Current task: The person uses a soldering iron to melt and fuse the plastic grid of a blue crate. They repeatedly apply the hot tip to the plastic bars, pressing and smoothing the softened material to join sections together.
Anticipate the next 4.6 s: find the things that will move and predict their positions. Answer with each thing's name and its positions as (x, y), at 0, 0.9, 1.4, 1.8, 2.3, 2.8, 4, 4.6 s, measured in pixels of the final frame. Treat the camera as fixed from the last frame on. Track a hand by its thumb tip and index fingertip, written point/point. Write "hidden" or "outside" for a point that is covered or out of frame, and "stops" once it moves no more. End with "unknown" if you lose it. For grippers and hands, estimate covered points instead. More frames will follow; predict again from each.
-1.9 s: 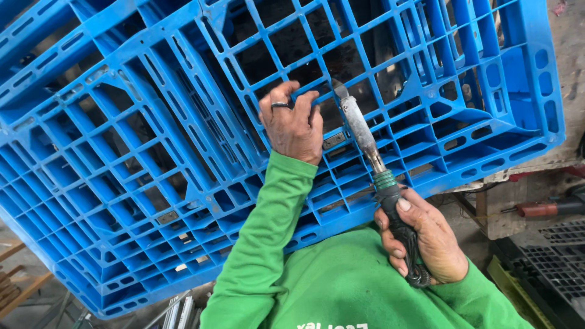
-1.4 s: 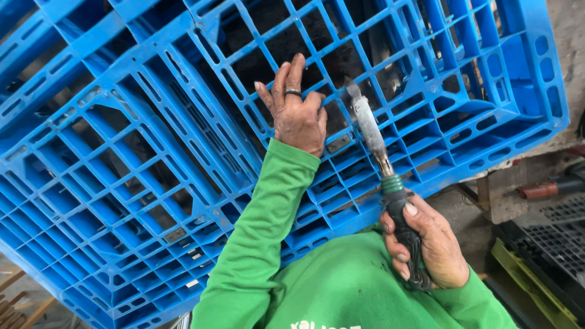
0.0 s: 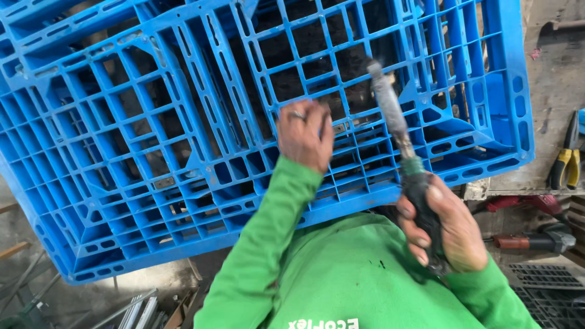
soldering iron with green and black handle: (409, 163) (433, 183) (422, 177) (493, 130) (520, 104) (446, 68) (445, 61) (432, 40)
left hand: (334, 124)/(329, 113) (372, 195)/(341, 170) (343, 175)/(334, 162) (326, 99)/(320, 81) (331, 93)/(328, 85) (334, 93)/(332, 85) (338, 90)/(335, 83) (339, 92)/(335, 84)
right hand: (434, 192)/(411, 183) (446, 212)/(437, 182) (440, 201)/(426, 174) (505, 151)/(499, 104) (514, 90)/(525, 94) (481, 66)/(461, 66) (467, 57)/(469, 51) (460, 32)/(460, 28)

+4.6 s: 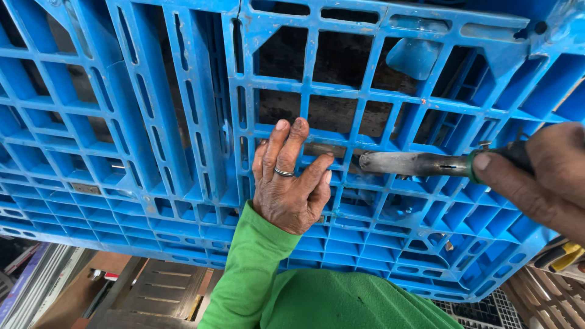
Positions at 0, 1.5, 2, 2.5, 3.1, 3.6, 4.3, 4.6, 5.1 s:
soldering iron with green and black handle: (464, 166) (403, 161) (411, 264) (347, 250) (330, 251) (334, 239) (325, 239) (329, 243) (334, 245)
left hand: (328, 171)/(329, 158) (315, 163)/(321, 150) (292, 161)/(303, 153) (304, 138)/(311, 115) (324, 123)/(315, 108) (290, 123)/(312, 95) (330, 104)/(317, 98) (319, 92)/(323, 72) (311, 72)/(284, 76)
right hand: (495, 192)/(500, 180) (459, 143)/(482, 142) (427, 308)/(434, 264) (345, 291)/(358, 253) (328, 287)/(342, 250) (313, 271)/(347, 246) (309, 272)/(338, 246) (311, 275)/(340, 248) (316, 278)/(345, 249)

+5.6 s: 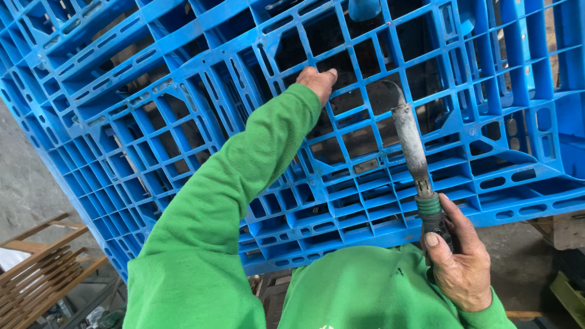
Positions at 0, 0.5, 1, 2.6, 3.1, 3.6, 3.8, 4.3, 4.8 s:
soldering iron with green and black handle: (426, 197) (402, 194) (409, 185) (391, 173) (389, 170) (389, 175) (393, 176) (395, 177) (391, 169)
left hand: (334, 69)/(320, 80) (345, 49)/(334, 69) (344, 67)/(331, 85) unknown
right hand: (427, 237)/(441, 199) (403, 233)/(417, 195) (408, 224)/(426, 187) (388, 206)/(404, 168) (388, 202)/(405, 164) (385, 204)/(406, 170) (391, 208)/(410, 174) (399, 200)/(421, 168) (390, 190)/(407, 161)

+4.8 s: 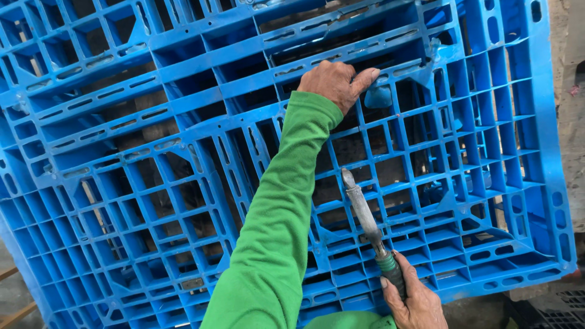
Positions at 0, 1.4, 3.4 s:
soldering iron with green and black handle: (384, 258) (386, 268) (378, 276)
left hand: (379, 73)/(348, 95) (367, 84)/(361, 74) unknown
right hand: (384, 280)/(399, 250) (386, 292)/(400, 265) (397, 298)/(356, 306)

